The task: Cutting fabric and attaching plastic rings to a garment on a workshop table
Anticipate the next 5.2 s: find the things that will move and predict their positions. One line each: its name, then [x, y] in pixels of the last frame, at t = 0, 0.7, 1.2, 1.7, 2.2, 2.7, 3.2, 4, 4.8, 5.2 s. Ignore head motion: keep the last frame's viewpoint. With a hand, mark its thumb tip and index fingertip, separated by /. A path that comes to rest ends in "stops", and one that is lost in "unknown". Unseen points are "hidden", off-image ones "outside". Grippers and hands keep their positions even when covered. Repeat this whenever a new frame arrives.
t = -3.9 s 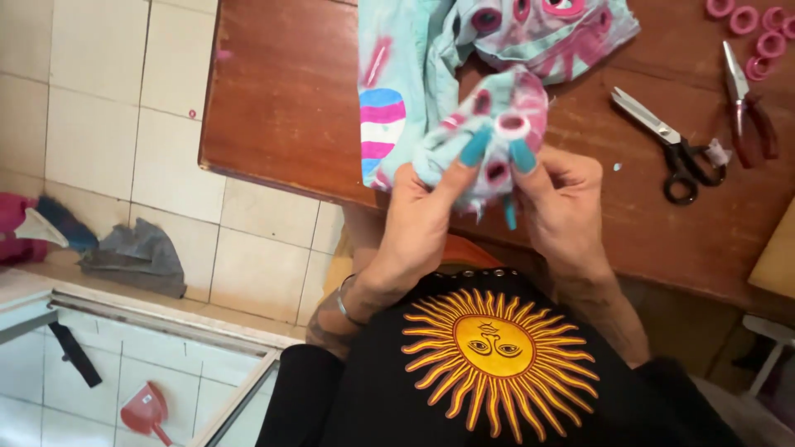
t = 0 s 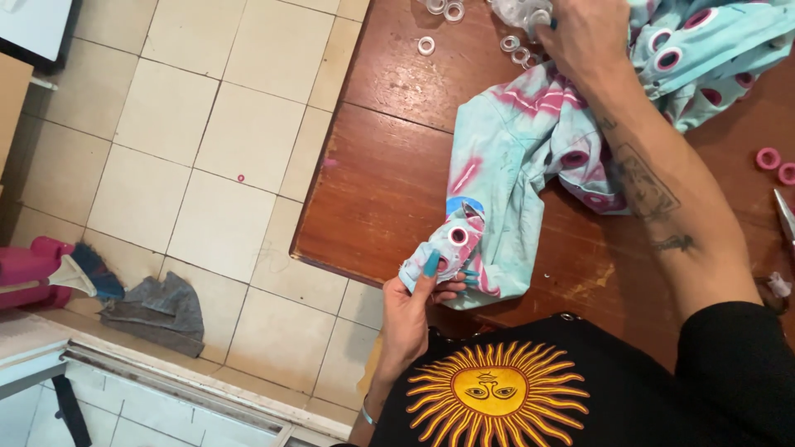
light blue and pink painted garment: [547, 143] [545, 144] [553, 143] [554, 150] [533, 178] [553, 202] [577, 214] [583, 215] [577, 213] [576, 212]
white plastic ring: [539, 22] [547, 16] hidden hidden hidden [550, 290] [581, 296] [593, 290] [592, 300] [599, 306]
left hand: [433, 266]/[451, 265] [433, 269]/[452, 265] [445, 273]/[455, 264] [456, 281]/[456, 272] [484, 270]/[499, 255] [526, 293]/[548, 286] [573, 290]/[578, 298] [593, 286]/[599, 283] [593, 289]/[597, 298] [584, 297]/[584, 301]
right hand: [547, 21]/outside [551, 28]/[546, 13] [555, 22]/[576, 19] [587, 8]/[598, 10] [563, 227]/[562, 225] [557, 308]/[551, 283] [606, 313]/[592, 294] [590, 296]/[576, 288] [612, 310]/[590, 295] [584, 305]/[587, 302]

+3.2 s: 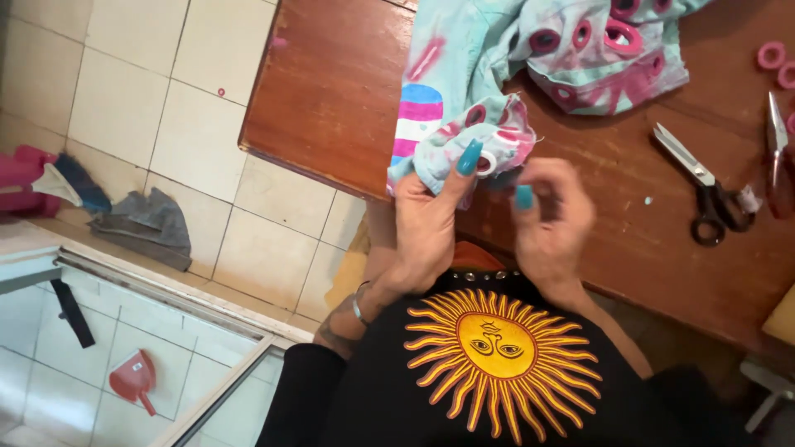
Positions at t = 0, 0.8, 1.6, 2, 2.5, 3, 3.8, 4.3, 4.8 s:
light blue and pink painted garment: [484, 62] [502, 75] [499, 76] [498, 76] [498, 79] [493, 75] [510, 68] [521, 55] [496, 64]
white plastic ring: [484, 163] [507, 165] [507, 177] [512, 183] [519, 191] [505, 187] [507, 168] [515, 165] [517, 160]
red-handled needle-nose pliers: [780, 149] [780, 149] [780, 149] [780, 149] [780, 149] [780, 149] [780, 149] [780, 149] [757, 190]
left hand: [476, 155]/[483, 166] [500, 153]/[508, 152] [497, 154]/[502, 167] [493, 169]/[495, 175] [513, 168]/[511, 174] [505, 148]/[502, 155] [500, 162]/[497, 145] [508, 160]/[501, 139] [509, 151]/[507, 133]
right hand: [518, 190]/[514, 178] [506, 175]/[499, 172] [529, 192]/[517, 184] [503, 188]/[510, 187] [518, 191]/[518, 181] [507, 189]/[518, 183] [513, 160]/[513, 162] [754, 175]/outside [778, 193]/[779, 197]

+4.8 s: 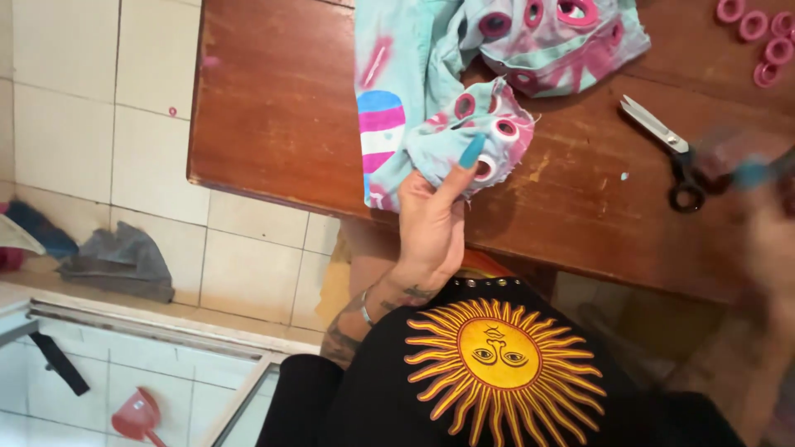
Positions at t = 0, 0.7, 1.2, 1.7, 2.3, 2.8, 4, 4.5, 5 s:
light blue and pink painted garment: [445, 68] [434, 73] [436, 71] [438, 75] [437, 78] [431, 75] [442, 82] [430, 80] [433, 77]
white plastic ring: [483, 168] [475, 177] [475, 175] [476, 181] [489, 188] [481, 192] [484, 197] [467, 176] [452, 175]
red-handled needle-nose pliers: [733, 161] [541, 192] [542, 199] [542, 207] [548, 206] [567, 190] [568, 211] [525, 216] [505, 214]
left hand: [473, 160]/[468, 139] [463, 169]/[458, 147] [462, 169]/[460, 151] [463, 175]/[458, 159] [471, 184]/[465, 164] [464, 184]/[468, 163] [481, 189]/[479, 168] [468, 181]/[459, 170] [437, 166]/[443, 166]
right hand: [755, 163]/[756, 164] [541, 211]/[557, 199] [548, 221]/[560, 207] [545, 223]/[561, 224] [557, 227]/[572, 221] [588, 189]/[601, 204] [573, 213]/[607, 229] [525, 226]/[538, 235] [502, 224]/[516, 238]

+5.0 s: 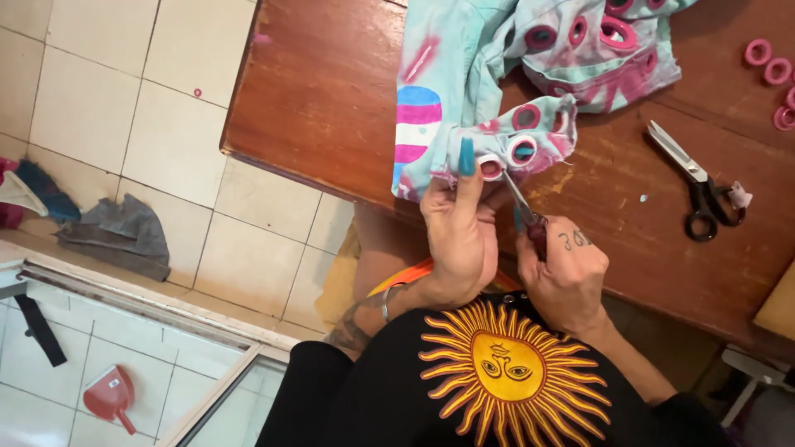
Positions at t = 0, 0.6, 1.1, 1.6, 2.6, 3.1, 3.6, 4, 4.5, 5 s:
light blue and pink painted garment: [487, 72] [480, 74] [489, 85] [492, 76] [455, 96] [460, 97] [492, 71] [486, 73] [473, 78] [488, 72]
white plastic ring: [491, 168] [517, 190] [526, 201] [515, 171] [493, 211] [488, 216] [499, 173] [501, 177] [498, 184] [475, 185]
red-handled needle-nose pliers: [529, 217] [587, 190] [597, 208] [571, 207] [575, 197] [571, 208] [569, 191] [558, 206] [586, 185] [593, 194]
left hand: [477, 158]/[483, 159] [506, 189]/[513, 186] [517, 198]/[474, 216] [520, 183]/[515, 177] [482, 231]/[480, 226] [473, 229]/[462, 233] [512, 211]/[489, 179] [500, 198]/[508, 177] [497, 192]/[487, 190] [498, 207]/[504, 183]
right hand: [526, 226]/[537, 241] [627, 180]/[625, 192] [634, 188]/[635, 214] [572, 213]/[579, 211] [601, 168]/[617, 194] [594, 204]/[607, 206] [567, 195]/[590, 197] [554, 216]/[567, 208] [604, 177]/[616, 187] [599, 211]/[612, 207]

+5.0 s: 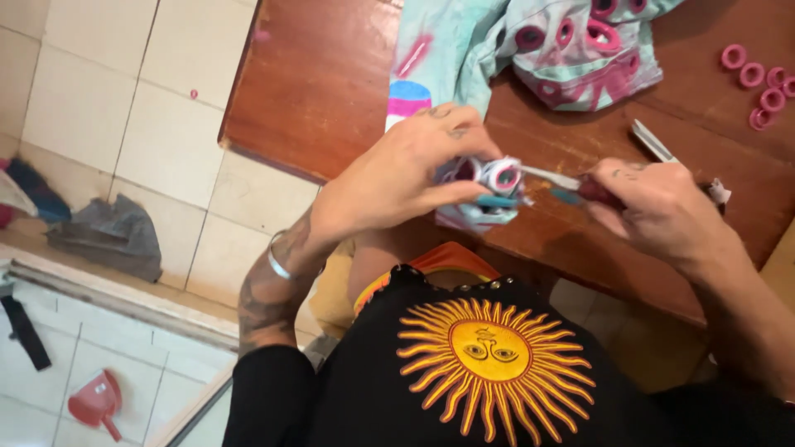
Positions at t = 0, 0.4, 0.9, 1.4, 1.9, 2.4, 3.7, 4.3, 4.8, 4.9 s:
light blue and pink painted garment: [478, 62] [489, 58] [512, 57] [515, 54] [528, 65] [550, 77] [519, 95] [491, 112] [505, 102] [517, 94]
white plastic ring: [467, 170] [456, 146] [508, 176] [525, 170] hidden hidden hidden hidden hidden hidden
red-handled needle-nose pliers: [580, 185] [612, 158] [611, 178] [604, 177] hidden hidden hidden [639, 162] stops
left hand: [489, 191]/[494, 169] [482, 154]/[479, 136] [510, 152]/[499, 141] [499, 136]/[495, 136] [560, 143]/[532, 16] [562, 66]/[512, 125] [517, 210]/[551, 147] [538, 230]/[552, 168] [566, 177]/[563, 170] [561, 139]/[556, 136]
right hand: [586, 202]/[598, 198] [613, 180]/[635, 172] [612, 203]/[638, 199] [609, 197]/[642, 191] [582, 165]/[589, 129] [713, 115]/[674, 101] [603, 176]/[593, 147] [591, 205]/[598, 169] [587, 210]/[605, 183] [565, 227]/[590, 185]

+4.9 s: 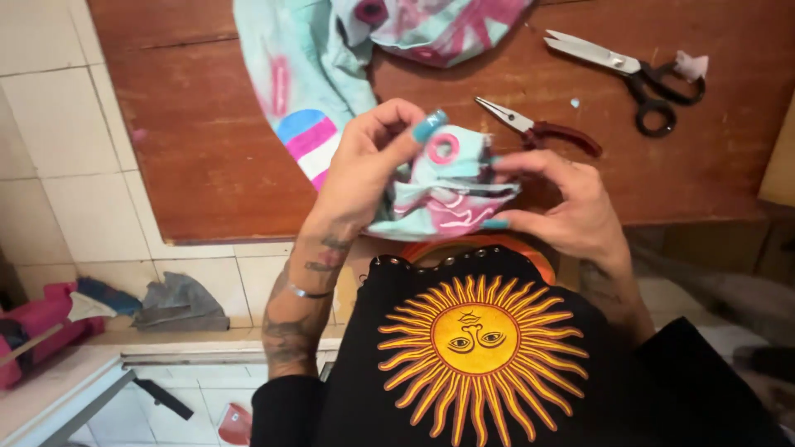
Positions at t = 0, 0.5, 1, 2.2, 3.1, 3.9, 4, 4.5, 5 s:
light blue and pink painted garment: [366, 106] [344, 125] [358, 128] [357, 130] [354, 128] [329, 137] [311, 146] [368, 162] [357, 179]
left hand: [433, 134]/[431, 128] [435, 226]/[408, 148] [455, 208]/[446, 175] [438, 167]/[446, 186] [443, 173]/[455, 169] [308, 192]/[329, 196] [283, 241]/[302, 245] [341, 162]/[280, 122] [296, 138]/[288, 145]
right hand: [487, 218]/[495, 162] [470, 156]/[493, 129] [509, 210]/[514, 183] [480, 192]/[489, 175] [476, 192]/[477, 155] [454, 225]/[441, 188] [447, 186]/[439, 195] [523, 248]/[549, 237] [474, 230]/[463, 218]

